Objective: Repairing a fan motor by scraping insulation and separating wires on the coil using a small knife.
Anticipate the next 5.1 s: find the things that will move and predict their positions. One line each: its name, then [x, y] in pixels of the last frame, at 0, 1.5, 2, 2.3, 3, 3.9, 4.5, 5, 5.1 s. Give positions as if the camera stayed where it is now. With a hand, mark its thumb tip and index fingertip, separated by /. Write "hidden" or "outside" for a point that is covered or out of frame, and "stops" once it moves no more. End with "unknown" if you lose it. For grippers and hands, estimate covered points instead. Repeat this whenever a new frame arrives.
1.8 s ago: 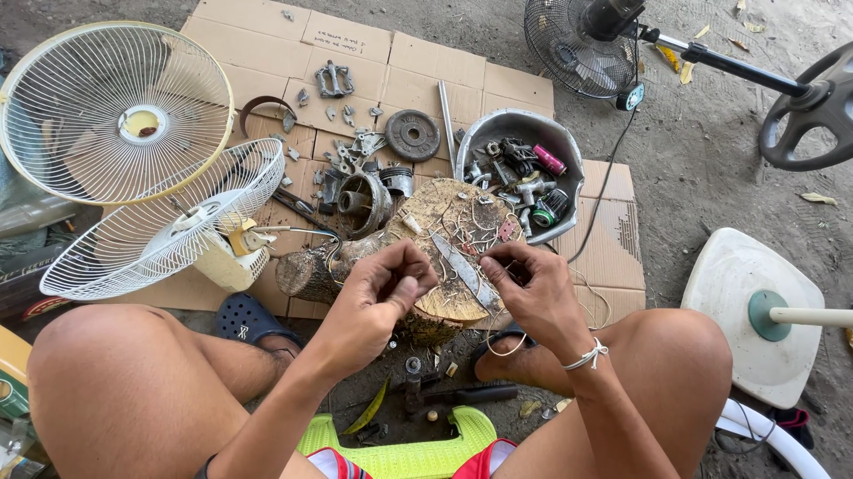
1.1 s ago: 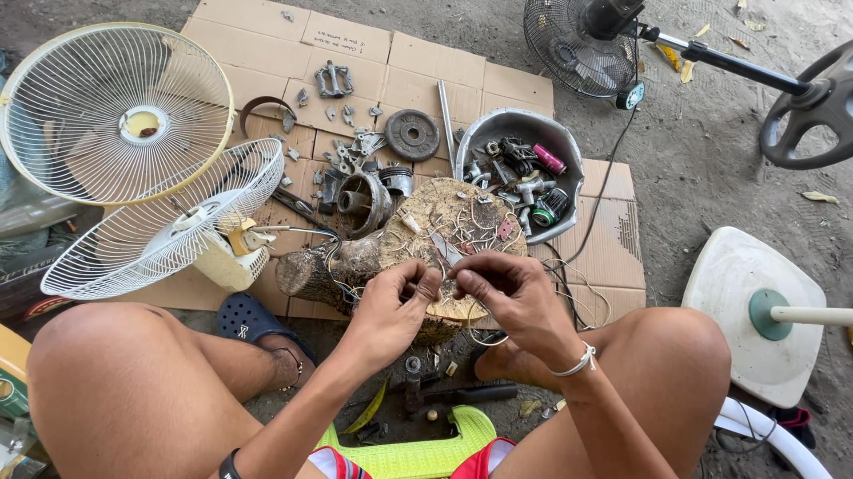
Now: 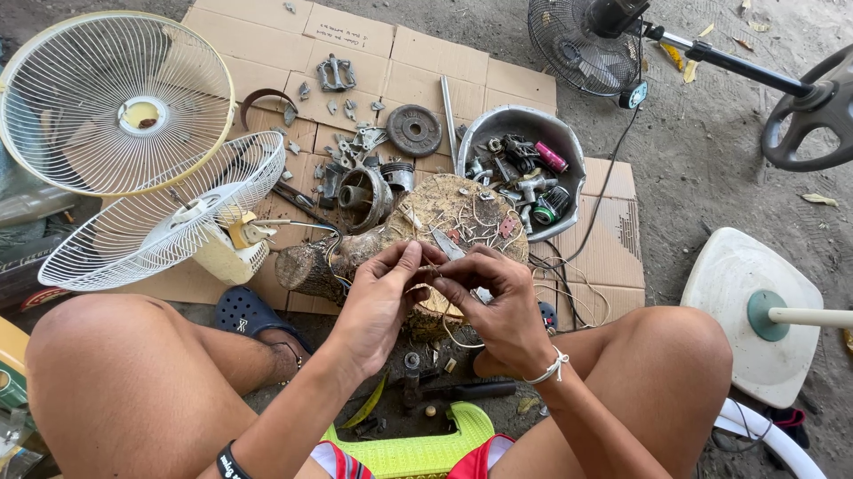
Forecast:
thin white insulated wire: [448, 326] [450, 321] [445, 318] [437, 326] [443, 328] [458, 287] [442, 344] [417, 329] [421, 335]
left hand: [417, 241]/[437, 251] [437, 257]/[451, 267] [432, 254]/[449, 264] [426, 248]/[446, 256] [436, 264]/[453, 285] [437, 296]/[435, 320] [392, 230]/[421, 251] [412, 246]/[433, 259] [419, 247]/[442, 263]
right hand: [434, 280]/[435, 274] [487, 244]/[483, 262] [445, 286]/[439, 263] [441, 281]/[441, 284] [440, 289]/[441, 293] [517, 237]/[513, 255] [526, 256]/[506, 248] [439, 288]/[439, 271] [418, 294]/[428, 261]

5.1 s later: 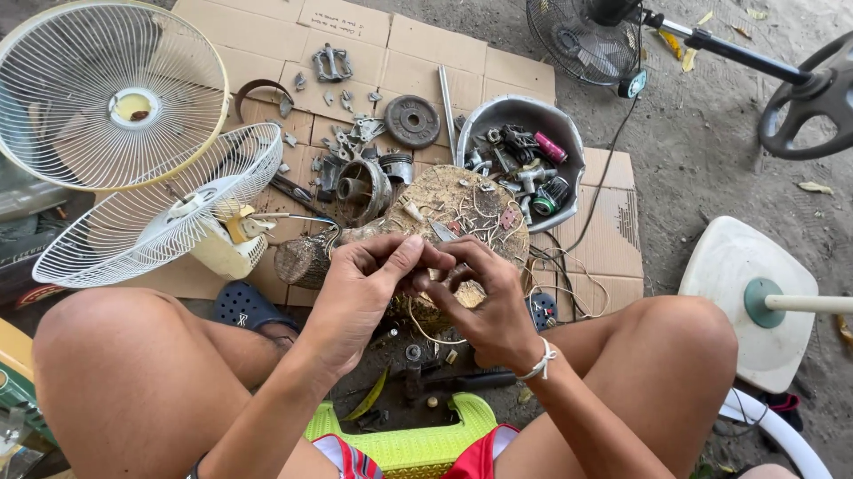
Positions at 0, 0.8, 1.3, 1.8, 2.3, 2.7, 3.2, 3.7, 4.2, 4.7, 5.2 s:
thin white insulated wire: [422, 331] [446, 350] [418, 335] [382, 262] [424, 323] [412, 335] [419, 341] [421, 310] [424, 326] [431, 322] [410, 318]
left hand: [419, 243]/[442, 259] [419, 245]/[406, 247] [407, 242]/[409, 252] [273, 182]/[282, 167] [383, 219]/[369, 225] [434, 258]/[424, 257] [426, 245]/[441, 271] [432, 255]/[437, 287] [431, 249]/[443, 268] [398, 216]/[408, 218] [409, 219]/[415, 213]
right hand: [418, 289]/[428, 256] [422, 281]/[421, 269] [418, 279]/[425, 283] [431, 349]/[418, 346] [472, 270]/[475, 242] [428, 297]/[420, 289] [436, 273]/[431, 284] [421, 306]/[431, 348] [432, 286]/[429, 314] [477, 242]/[479, 238] [485, 277]/[501, 268]

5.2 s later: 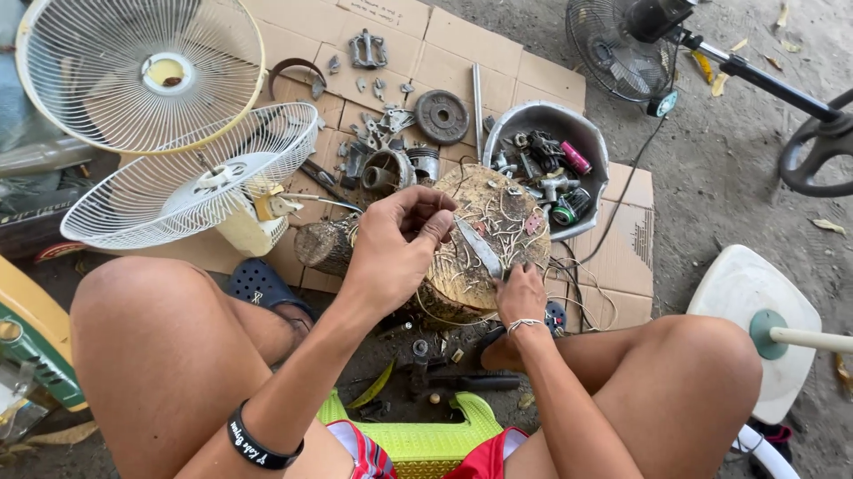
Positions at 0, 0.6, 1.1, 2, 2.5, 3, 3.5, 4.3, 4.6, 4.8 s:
small knife: [482, 251] [490, 254] [488, 257] [512, 244] [482, 274] [473, 271] [463, 274] [445, 293] [451, 293] [445, 289]
thin white insulated wire: [437, 317] [437, 320] [437, 321] [440, 331] [438, 336] [439, 336] [441, 333] [438, 296] [447, 295] [447, 293]
left hand: [446, 218]/[452, 212] [443, 218]/[454, 212] [443, 219]/[452, 215] [447, 230]/[453, 228] [459, 250]/[461, 238] [468, 258]/[470, 248] [464, 263]/[476, 249] [443, 264]/[452, 256] [456, 251]/[465, 274] [452, 249]/[458, 271]
right hand: [498, 283]/[514, 276] [485, 295]/[501, 290] [485, 301]/[502, 288] [505, 266]/[510, 265] [473, 313]/[483, 291] [470, 312]/[482, 290] [461, 309]/[469, 308] [448, 340]/[450, 323] [441, 330]/[447, 317] [433, 316]/[444, 296]

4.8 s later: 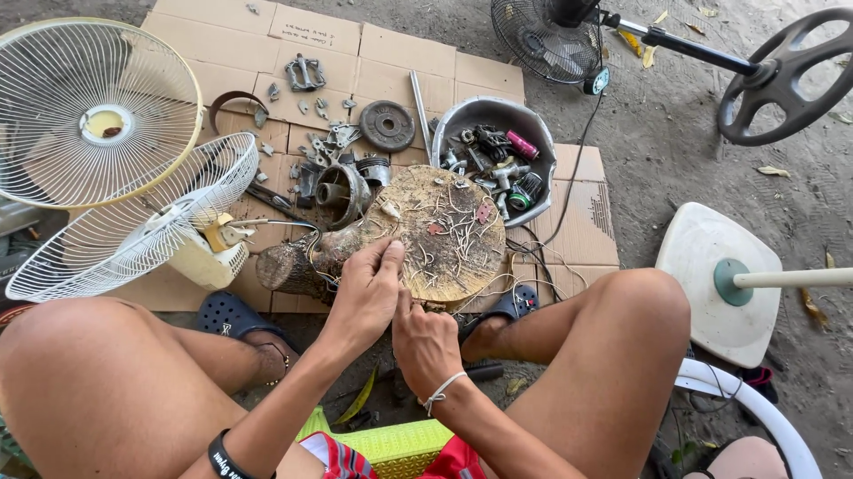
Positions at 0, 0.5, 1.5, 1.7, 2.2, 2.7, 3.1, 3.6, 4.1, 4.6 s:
small knife: [401, 283] [438, 262] [470, 261] [422, 259] [392, 283] [480, 254] [461, 237] [463, 229] stops
thin white insulated wire: [403, 286] [414, 329] [388, 323] [395, 322] [381, 300] [385, 296] [355, 302] [388, 269] [382, 252] [412, 272]
left hand: [400, 244]/[411, 264] [387, 246]/[404, 290] [344, 211]/[343, 243] [348, 216]/[357, 249] [361, 237]/[363, 279] [302, 228]/[288, 268] [342, 233]/[329, 274] [363, 241]/[353, 280] [340, 241]/[332, 281] [385, 235]/[402, 238]
right hand: [402, 314]/[411, 293] [451, 297]/[444, 286] [474, 305]/[482, 288] [433, 306]/[440, 305] [408, 318]/[408, 318] [481, 287]/[488, 279] [449, 263]/[465, 272] [398, 272]/[403, 293] [415, 256]/[425, 283] [436, 268]/[421, 295]

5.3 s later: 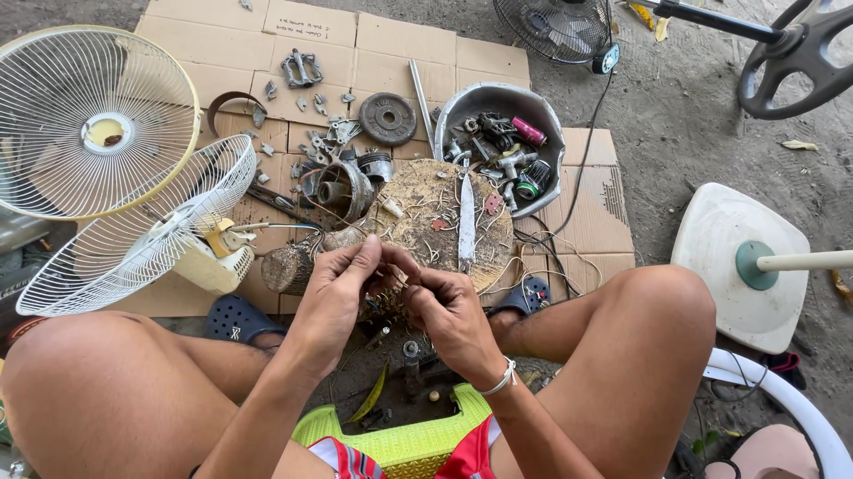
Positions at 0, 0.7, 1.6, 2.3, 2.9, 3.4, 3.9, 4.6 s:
thin white insulated wire: [396, 274] [410, 275] [398, 251] [377, 277] [398, 239] [406, 250] [404, 243] [420, 246]
left hand: [379, 238]/[414, 266] [418, 267]/[432, 265] [393, 248]/[419, 284] [349, 230]/[356, 258] [393, 247]/[389, 289] [397, 249]/[413, 290] [407, 257]/[415, 290] [418, 264]/[426, 297]
right hand: [411, 288]/[409, 313] [429, 289]/[434, 305] [418, 292]/[420, 321] [395, 291]/[388, 322] [392, 285]/[391, 327] [410, 271]/[401, 292] [423, 254]/[412, 298] [426, 246]/[428, 290]

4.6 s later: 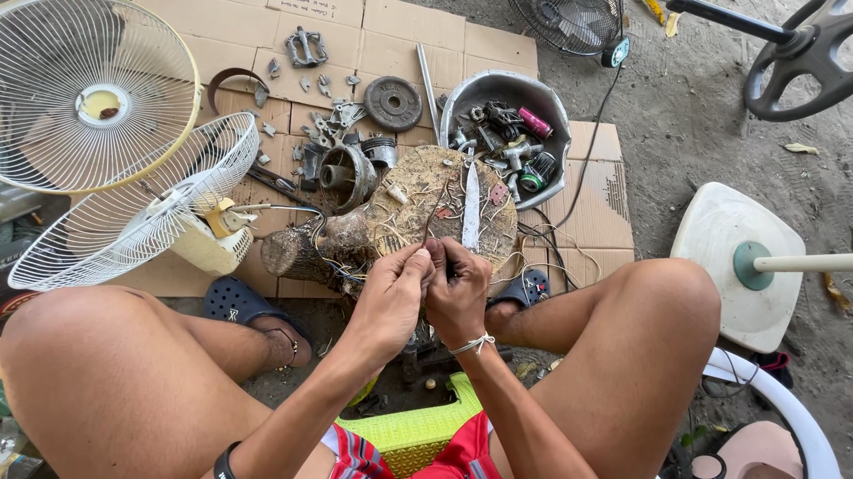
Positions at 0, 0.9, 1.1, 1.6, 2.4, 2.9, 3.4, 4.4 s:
thin white insulated wire: [428, 233] [415, 245] [416, 251] [412, 240] [418, 326] [391, 283] [406, 267] [402, 265]
left hand: [426, 251]/[434, 284] [410, 252]/[404, 280] [409, 253]/[407, 279] [404, 257]/[413, 279] [364, 242]/[411, 254] [375, 255]/[415, 256] [397, 269]/[401, 256] [387, 262]/[383, 262]
right hand: [433, 233]/[433, 277] [424, 282]/[414, 282] [421, 278]/[407, 284] [419, 264]/[421, 287] [486, 253]/[522, 210] [388, 308]/[393, 279] [411, 283]/[410, 257] [410, 282]/[409, 271]

